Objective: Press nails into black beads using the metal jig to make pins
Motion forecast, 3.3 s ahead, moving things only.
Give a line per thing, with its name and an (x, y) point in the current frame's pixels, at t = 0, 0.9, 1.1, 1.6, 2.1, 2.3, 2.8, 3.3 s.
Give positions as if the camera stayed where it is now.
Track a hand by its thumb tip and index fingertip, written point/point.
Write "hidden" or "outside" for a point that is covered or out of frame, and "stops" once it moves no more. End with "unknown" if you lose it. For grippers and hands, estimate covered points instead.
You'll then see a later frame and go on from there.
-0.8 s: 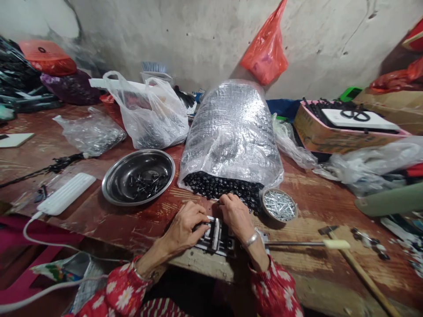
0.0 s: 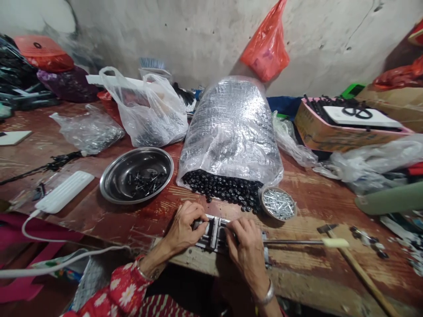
right hand: (230, 228)/(228, 232) (276, 207)/(272, 202) (273, 203)/(269, 202) (286, 200)/(282, 202) (244, 220)/(242, 225) (229, 226)/(223, 230) (220, 225)/(218, 228) (212, 234)/(208, 236)

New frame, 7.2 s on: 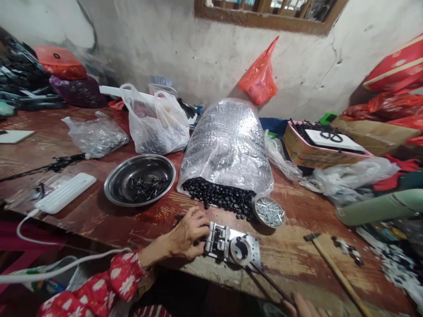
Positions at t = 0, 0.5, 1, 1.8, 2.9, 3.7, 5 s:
metal jig lever with cream handle: hidden (301, 267) (292, 247) stops
left hand: (202, 242)/(208, 239) (183, 204)/(182, 203) (187, 200)/(187, 199) (202, 212)/(205, 212) (202, 236)/(204, 235) (201, 236)/(202, 236) (223, 243)/(223, 246)

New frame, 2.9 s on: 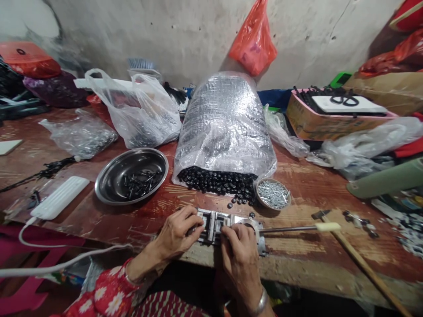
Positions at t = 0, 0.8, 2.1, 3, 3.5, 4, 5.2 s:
left hand: (200, 226)/(202, 225) (199, 227)/(200, 227) (223, 232)/(223, 234) (202, 192)/(206, 190) (204, 193)/(205, 192) (202, 218)/(203, 217) (202, 216)/(202, 220)
right hand: (227, 238)/(222, 232) (252, 225)/(245, 219) (233, 226)/(227, 222) (225, 220)/(223, 221) (234, 204)/(231, 204) (230, 203)/(230, 207) (271, 187)/(268, 185)

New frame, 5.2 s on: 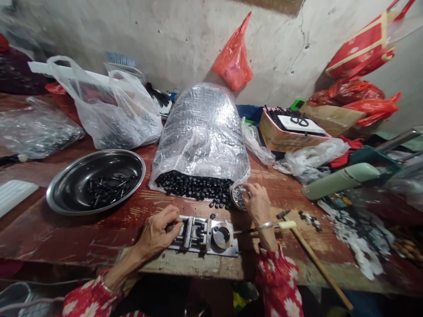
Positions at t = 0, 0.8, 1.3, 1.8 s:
right hand: (245, 191)/(242, 189) (250, 192)/(247, 194) (205, 220)/(202, 222) (199, 224)/(194, 226)

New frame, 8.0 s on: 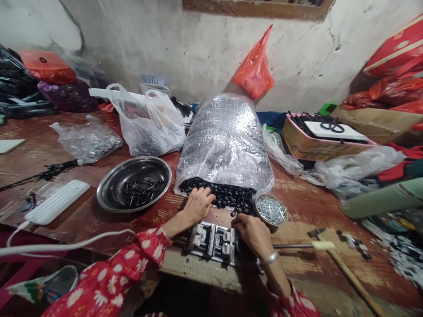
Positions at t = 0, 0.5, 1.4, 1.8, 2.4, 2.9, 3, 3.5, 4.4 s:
left hand: (211, 203)/(212, 203) (208, 201)/(210, 202) (202, 230)/(206, 228) (203, 237)/(208, 236) (199, 237)/(206, 235) (201, 238)/(205, 236) (200, 239)/(205, 237) (198, 239)/(203, 235) (200, 241)/(206, 240)
right hand: (239, 223)/(235, 225) (237, 222)/(233, 222) (237, 237)/(231, 235) (224, 242)/(221, 246) (223, 248)/(223, 247) (224, 245)/(223, 251) (224, 246)/(223, 249) (225, 250)/(223, 245) (226, 247)/(223, 245)

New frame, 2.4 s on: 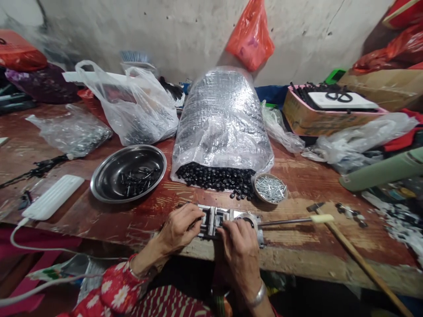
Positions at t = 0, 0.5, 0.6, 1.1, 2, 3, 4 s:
left hand: (199, 220)/(205, 218) (200, 221)/(204, 219) (199, 221)/(205, 220) (198, 222)/(202, 218) (200, 224)/(205, 222) (214, 186)/(218, 185) (204, 213)/(207, 214)
right hand: (223, 229)/(223, 228) (223, 226)/(223, 231) (223, 226)/(223, 229) (225, 230)/(223, 226) (225, 227)/(222, 226) (236, 195)/(232, 197) (224, 217)/(223, 214)

